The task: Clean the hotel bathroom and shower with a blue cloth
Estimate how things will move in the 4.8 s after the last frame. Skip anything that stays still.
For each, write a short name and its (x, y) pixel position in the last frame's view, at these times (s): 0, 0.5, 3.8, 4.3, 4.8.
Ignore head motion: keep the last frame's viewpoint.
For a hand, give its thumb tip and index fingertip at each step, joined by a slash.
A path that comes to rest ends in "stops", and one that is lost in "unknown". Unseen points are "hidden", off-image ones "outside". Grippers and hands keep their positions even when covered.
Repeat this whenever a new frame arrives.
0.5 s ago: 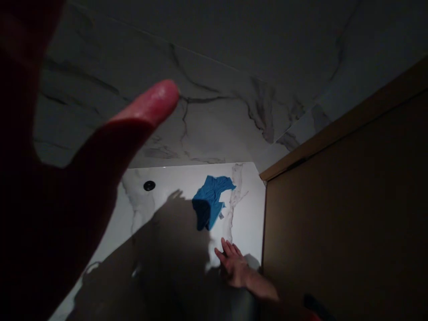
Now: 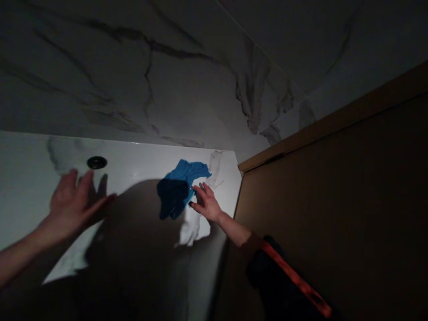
blue cloth: (179, 186) (218, 160) outside stops
brown wooden door: (338, 218) (338, 218) hidden (134, 127) (134, 127)
right hand: (187, 207)/(191, 189) (213, 169)/(219, 160) unknown

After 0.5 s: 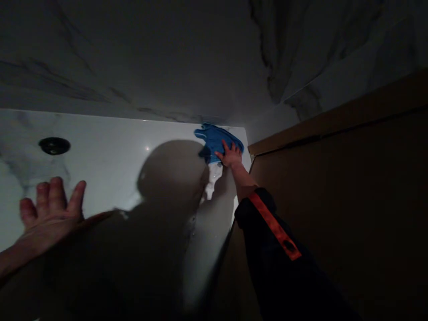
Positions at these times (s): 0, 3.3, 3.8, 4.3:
blue cloth: (219, 143) outside stops

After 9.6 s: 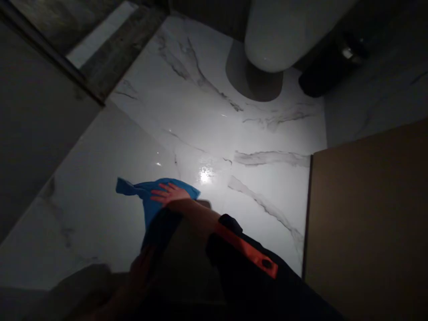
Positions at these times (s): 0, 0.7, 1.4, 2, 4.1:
blue cloth: (159, 205) (259, 237) (274, 268) (242, 215) hidden
left hand: (155, 263)/(155, 244) (230, 245)/(240, 241) (262, 253)/(264, 259) (229, 200)/(232, 197) unknown
right hand: (161, 204)/(150, 200) (278, 257)/(276, 239) (298, 282)/(293, 276) (250, 231)/(251, 222) unknown

